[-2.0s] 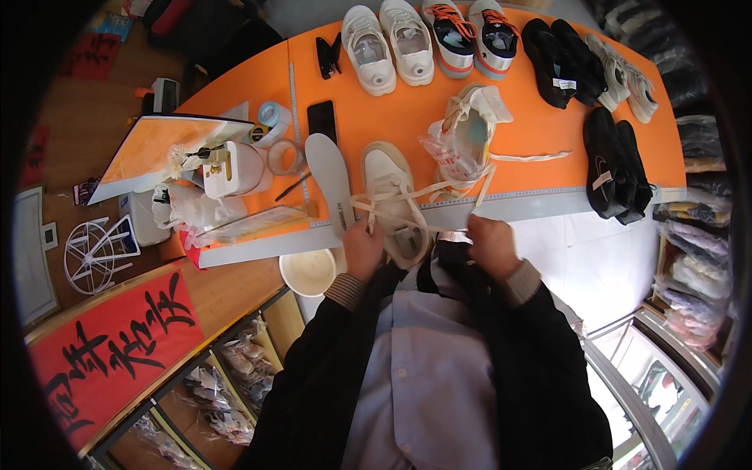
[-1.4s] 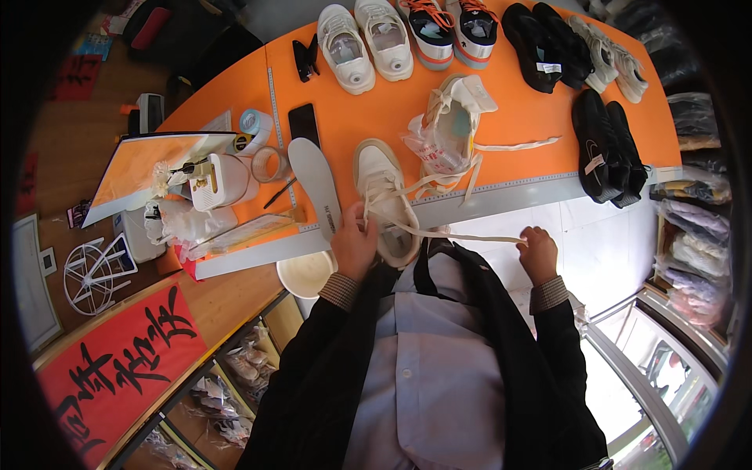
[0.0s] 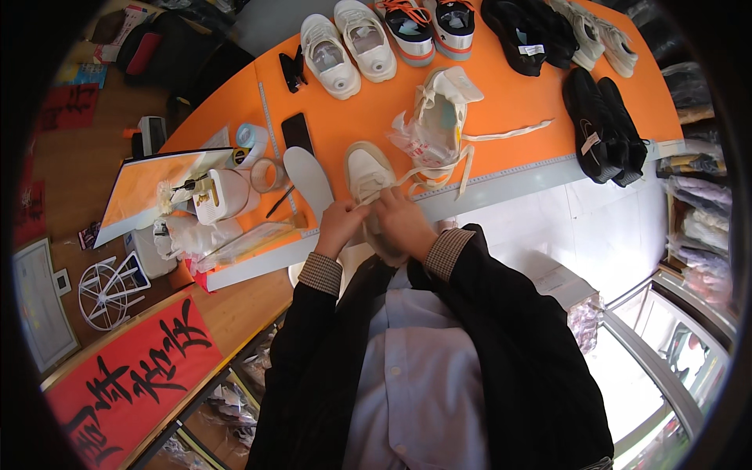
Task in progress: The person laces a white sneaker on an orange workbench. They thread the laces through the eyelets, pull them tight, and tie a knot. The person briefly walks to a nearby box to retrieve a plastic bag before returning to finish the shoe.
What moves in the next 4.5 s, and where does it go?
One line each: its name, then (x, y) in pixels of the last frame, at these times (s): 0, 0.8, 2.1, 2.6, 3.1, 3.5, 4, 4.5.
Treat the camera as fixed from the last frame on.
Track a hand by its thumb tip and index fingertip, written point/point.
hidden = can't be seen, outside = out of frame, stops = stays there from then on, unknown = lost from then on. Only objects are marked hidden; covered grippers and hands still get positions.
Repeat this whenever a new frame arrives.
white flat shoelace: (376, 194) (375, 195) (376, 192) (379, 199) (343, 204) (368, 200) (339, 196) (385, 175)
left hand: (365, 210)/(358, 218) (359, 217)/(354, 212) (352, 217)/(351, 209) (360, 221)/(365, 207) (283, 195)/(291, 198) (354, 196)/(349, 196) (405, 186)/(409, 186) (411, 182)/(412, 183)
right hand: (382, 221)/(380, 210) (398, 224)/(398, 215) (385, 236)/(371, 223) (410, 234)/(409, 225) (404, 197)/(389, 182) (452, 196)/(461, 209) (509, 83)/(479, 79) (412, 176)/(416, 173)

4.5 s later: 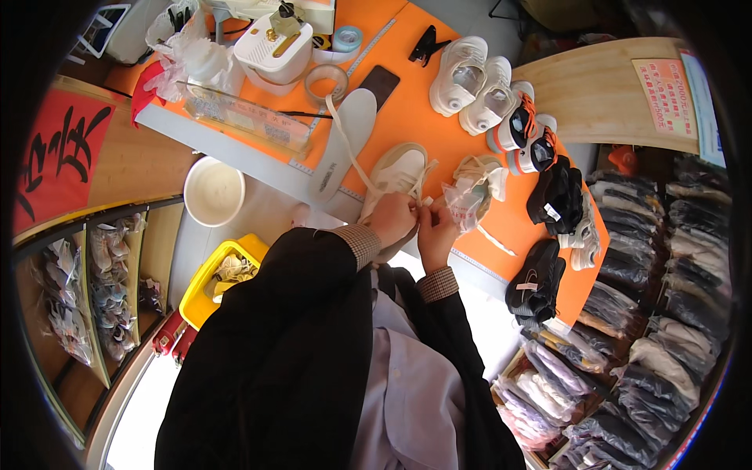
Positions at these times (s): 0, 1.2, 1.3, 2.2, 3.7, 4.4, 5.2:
white flat shoelace: (404, 187) (407, 188) (408, 188) (407, 186) (408, 191) (408, 191) (422, 226)
left hand: (418, 211)/(414, 211) (420, 211)/(418, 211) (420, 210)/(418, 210) (421, 210)/(414, 213) (417, 217)/(415, 210) (418, 215)/(415, 215) (373, 283)/(367, 279)

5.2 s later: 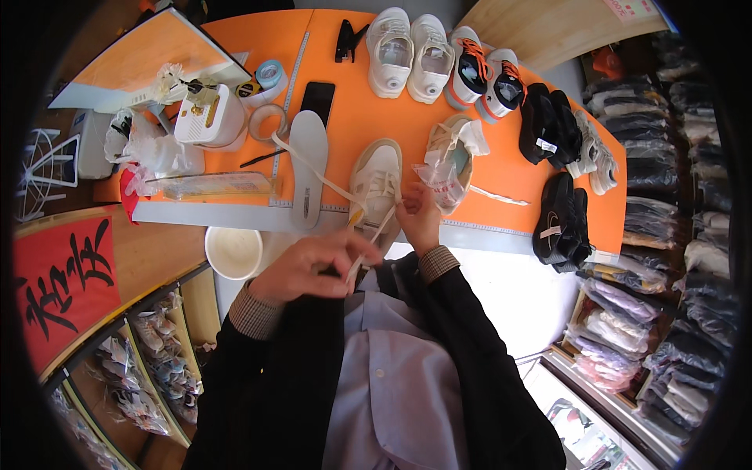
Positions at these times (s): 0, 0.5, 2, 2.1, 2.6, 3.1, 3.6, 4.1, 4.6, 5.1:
white flat shoelace: (376, 223) (370, 218) (378, 193) (377, 192) (377, 207) (392, 198) (380, 205) (372, 200) stops
left hand: (346, 294)/(341, 292) (307, 295)/(299, 297) (377, 222)/(375, 214) (371, 225)/(369, 215) (363, 226)/(359, 224) (347, 191)/(351, 189) (352, 224)/(354, 206) (361, 224)/(362, 215) stops
right hand: (399, 203)/(412, 186) (398, 206)/(397, 192) (403, 203)/(403, 197) (402, 204)/(403, 199) (394, 214)/(401, 198) (503, 259)/(474, 259) (446, 208)/(443, 198) (388, 221)/(389, 220) (381, 223)/(380, 220) (379, 224)/(379, 214)

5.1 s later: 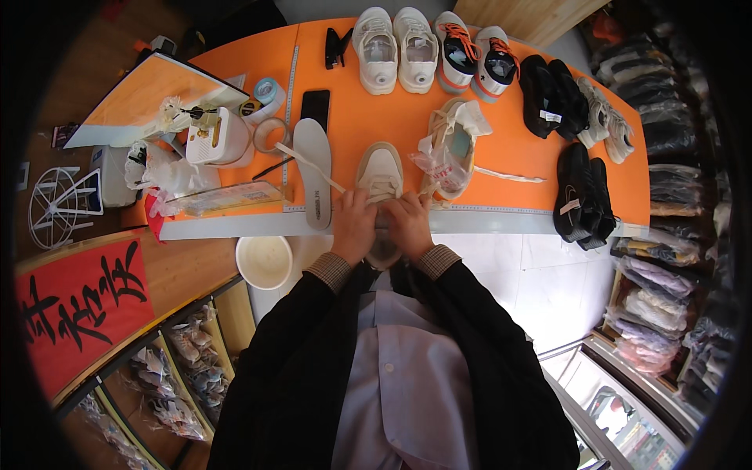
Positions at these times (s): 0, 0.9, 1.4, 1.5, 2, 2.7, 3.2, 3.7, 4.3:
white flat shoelace: (380, 194) (369, 211) (377, 199) (376, 201) (376, 198) (340, 192) (380, 192) stops
left hand: (373, 215)/(373, 212) (302, 243)/(295, 242) (363, 216)/(367, 208) (353, 217)/(358, 209) (357, 207)/(358, 202) (136, 154)/(156, 174) (379, 209)/(378, 203) (371, 215)/(367, 214) (374, 213)/(372, 213)

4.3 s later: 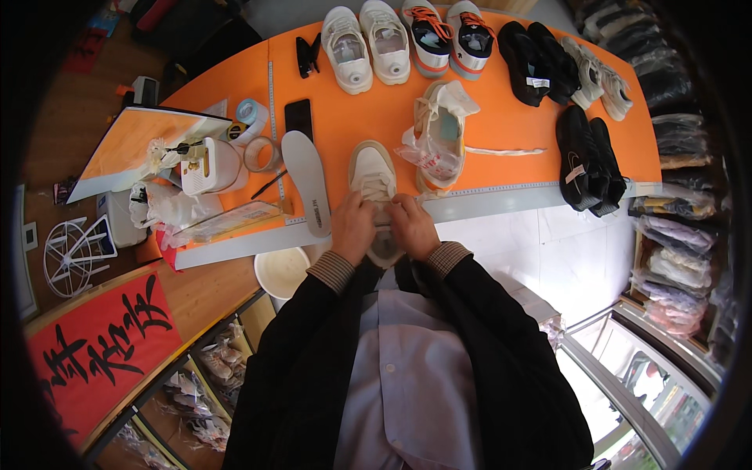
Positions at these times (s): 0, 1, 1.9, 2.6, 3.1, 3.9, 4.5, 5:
white flat shoelace: (375, 193) (374, 185) (376, 192) (406, 202) (376, 194) (424, 218) (372, 196) (404, 197)
left hand: (372, 212)/(370, 213) (382, 211)/(376, 201) (370, 217)/(363, 193) (370, 221)/(355, 206) (367, 214)/(367, 207) (392, 219)/(392, 206) (401, 218)/(406, 224) (416, 207)/(416, 202)
right hand: (395, 222)/(390, 209) (387, 210)/(388, 204) (401, 213)/(402, 207) (568, 193)/(564, 190) (392, 206)/(396, 200) (530, 238)/(522, 255) (423, 185)/(418, 182) (418, 203)/(422, 203)

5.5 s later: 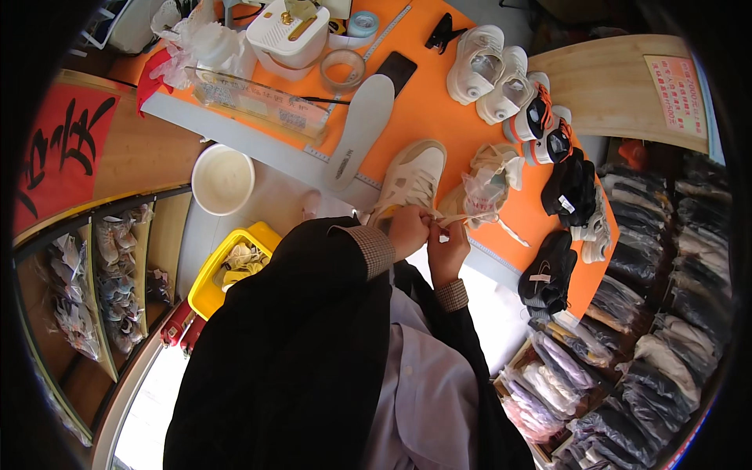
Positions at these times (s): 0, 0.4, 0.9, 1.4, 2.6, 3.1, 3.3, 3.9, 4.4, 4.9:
white and beige sneaker: (409, 190) (410, 190) (411, 191) (411, 191) (416, 190) (422, 196) (422, 197) (483, 208) (410, 193) (439, 196)
white flat shoelace: (430, 208) (432, 208) (429, 201) (429, 201) (423, 198) (416, 219) (465, 242) (423, 224) (426, 206) (479, 220)
left hand: (430, 219)/(429, 222) (432, 218)/(434, 225) (431, 220)/(429, 222) (429, 220)/(432, 222) (423, 223)/(422, 220) (388, 260)/(377, 259) (357, 312)/(356, 316) (429, 255)/(427, 259) (384, 212)/(375, 193) (424, 181)/(421, 202)
right hand: (436, 224)/(442, 228) (438, 224)/(443, 226) (439, 223)/(446, 227) (434, 216)/(442, 218) (424, 226)/(432, 223) (422, 226)/(432, 226) (419, 226)/(429, 224) (390, 244)/(393, 225) (504, 231)/(512, 229) (395, 224)/(392, 218)

